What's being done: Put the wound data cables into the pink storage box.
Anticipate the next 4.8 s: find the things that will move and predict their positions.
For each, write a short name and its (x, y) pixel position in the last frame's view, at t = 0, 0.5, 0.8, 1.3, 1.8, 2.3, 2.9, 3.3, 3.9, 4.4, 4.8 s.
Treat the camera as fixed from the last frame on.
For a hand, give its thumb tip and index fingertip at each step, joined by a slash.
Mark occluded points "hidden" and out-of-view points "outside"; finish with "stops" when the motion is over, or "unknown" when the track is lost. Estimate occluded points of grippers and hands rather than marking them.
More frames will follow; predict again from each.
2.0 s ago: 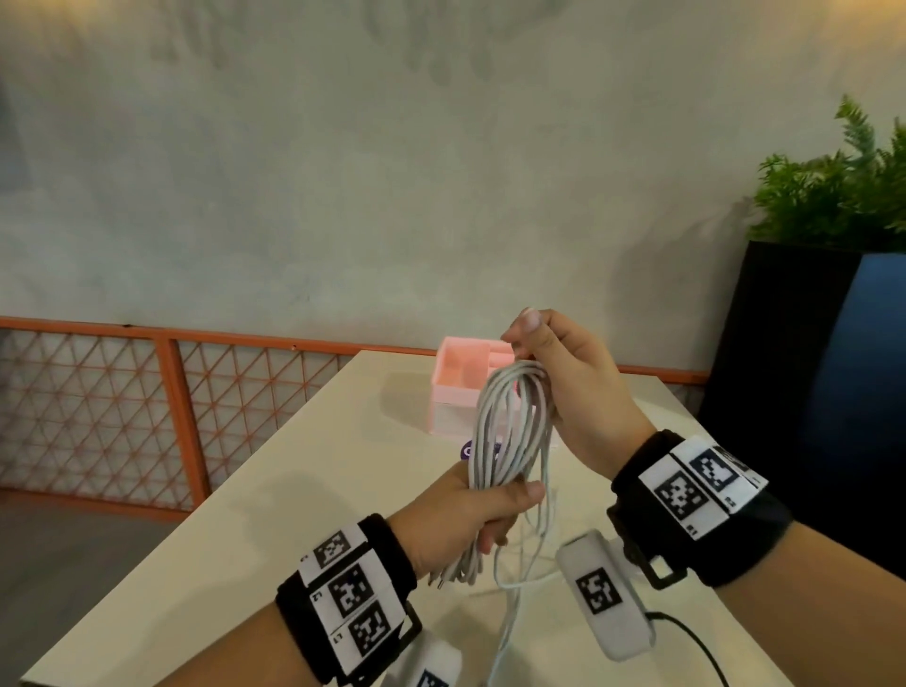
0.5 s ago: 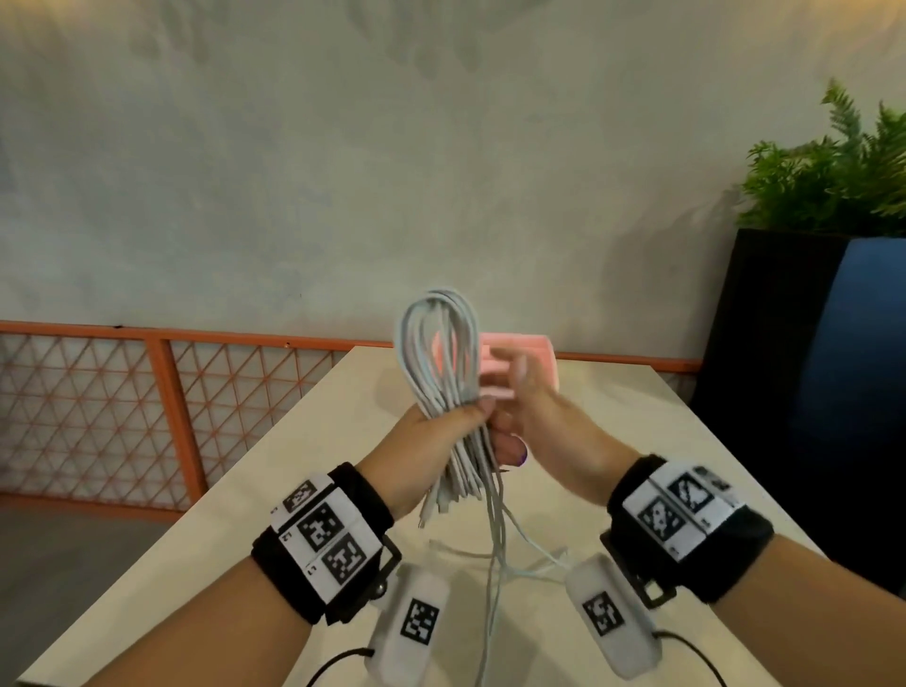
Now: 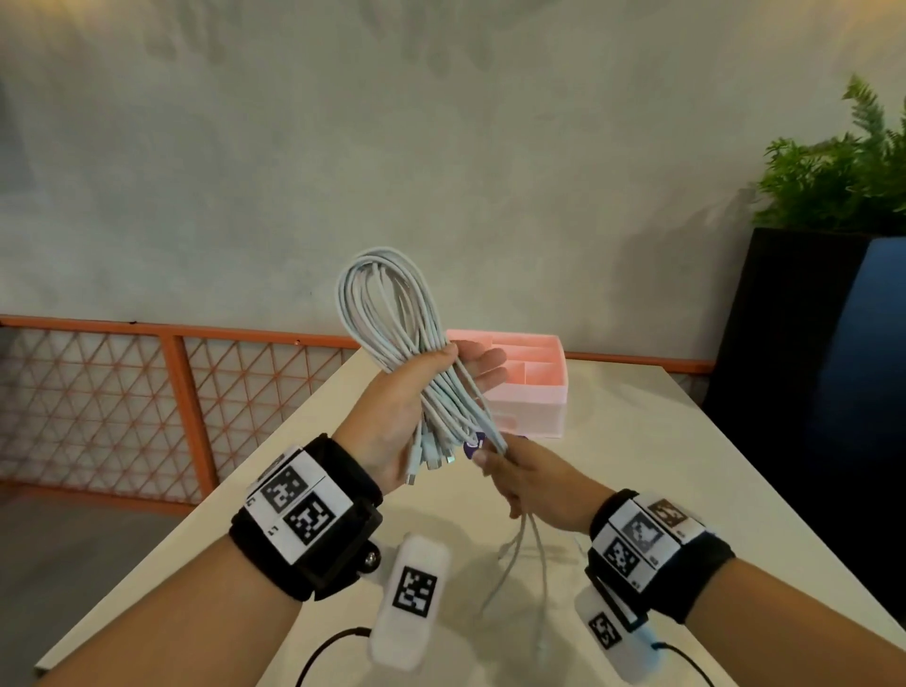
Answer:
bundle of white data cables: (416, 357) (375, 362) (454, 440) (467, 481) (463, 489) (462, 496) (476, 496) (486, 493) (488, 491) (388, 453) (391, 470)
translucent drawer of the pink storage box: (521, 418) (521, 418) (521, 418) (521, 418) (521, 418) (521, 418) (521, 418) (521, 418) (521, 418) (521, 418) (472, 388)
left hand: (455, 349)/(486, 350) (415, 352)/(405, 364) (493, 449)/(471, 451) (494, 439)/(497, 497) (486, 512)/(486, 524) (483, 527)/(493, 513) (492, 528)/(514, 516) (472, 521)/(476, 515) (481, 510)/(490, 509) (381, 468)/(371, 468) (381, 498)/(369, 482)
right hand: (470, 450)/(483, 471) (491, 541)/(498, 536) (475, 484)/(484, 470) (481, 456)/(511, 420) (485, 488)/(489, 413) (512, 496)/(514, 459) (517, 503)/(542, 454) (532, 512)/(551, 481) (541, 509)/(544, 478) (492, 397)/(497, 413) (502, 391)/(499, 415)

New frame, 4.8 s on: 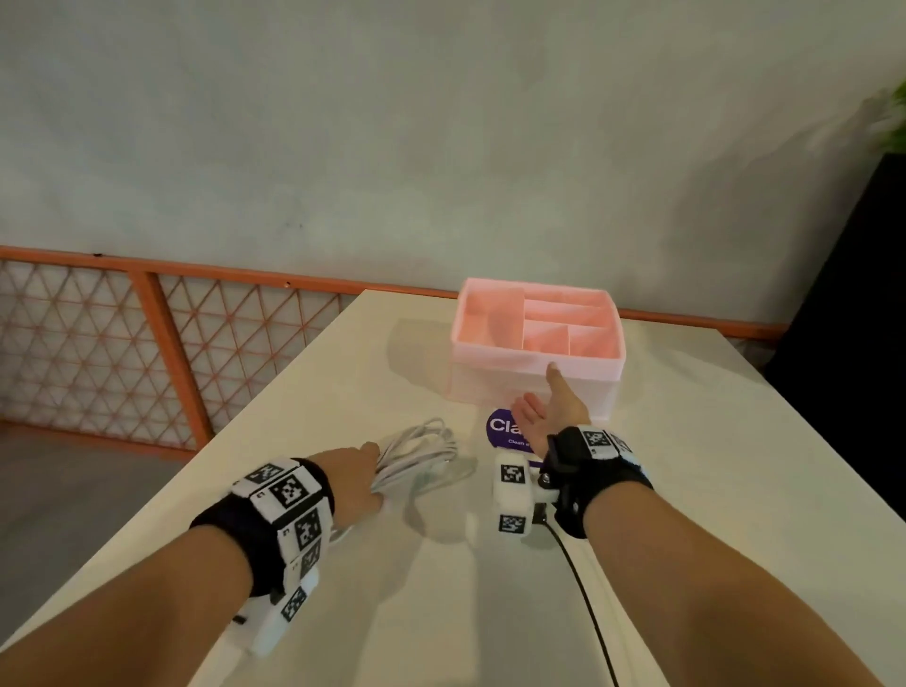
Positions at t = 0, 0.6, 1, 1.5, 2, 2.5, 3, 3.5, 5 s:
bundle of white data cables: (396, 463) (398, 465) (399, 464) (391, 469) (430, 408) (498, 366) (547, 399) (532, 409) (534, 383)
translucent drawer of the pink storage box: (531, 390) (527, 389) (533, 400) (533, 413) (540, 426) (536, 433) (536, 433) (536, 433) (540, 399)
left hand: (383, 500)/(368, 476) (387, 497)/(374, 478) (387, 498)/(373, 479) (375, 501)/(371, 489) (420, 438)/(407, 428) (477, 387)/(467, 373) (529, 409)/(528, 402) (519, 397)/(513, 379) (501, 400)/(485, 340)
right hand: (540, 364)/(531, 391) (539, 362)/(530, 392) (527, 377)/(516, 396) (524, 395)/(511, 417) (538, 417)/(531, 437) (574, 396)/(577, 417) (582, 413)/(571, 390) (579, 417)/(576, 418) (590, 410)/(611, 349)

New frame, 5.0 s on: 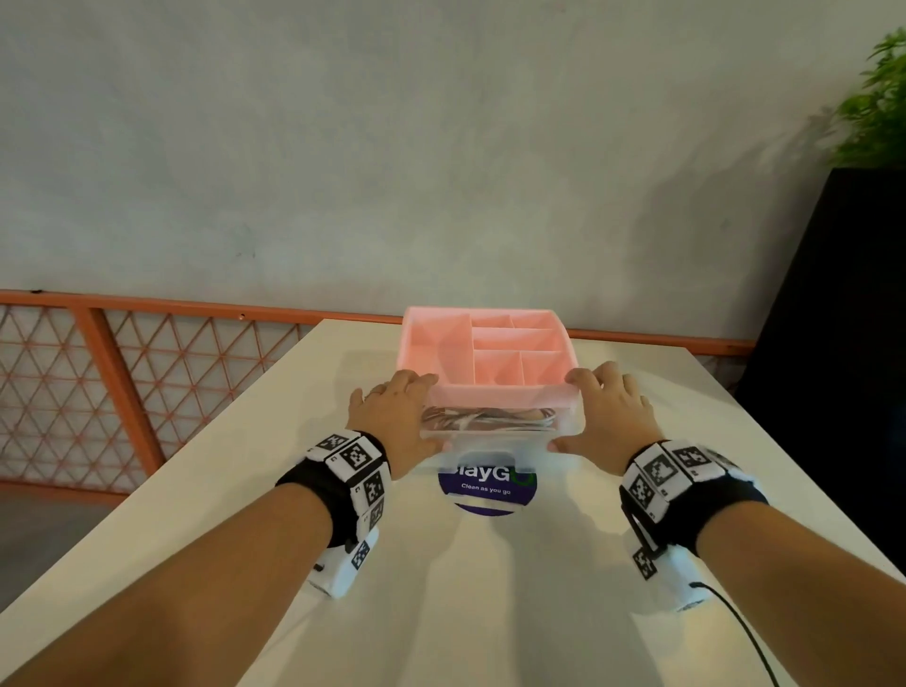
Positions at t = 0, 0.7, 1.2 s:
left hand: (450, 441)/(434, 374) (455, 417)/(455, 374) (423, 406)/(455, 371)
right hand: (548, 447)/(568, 378) (488, 415)/(464, 434) (488, 415)/(461, 431)

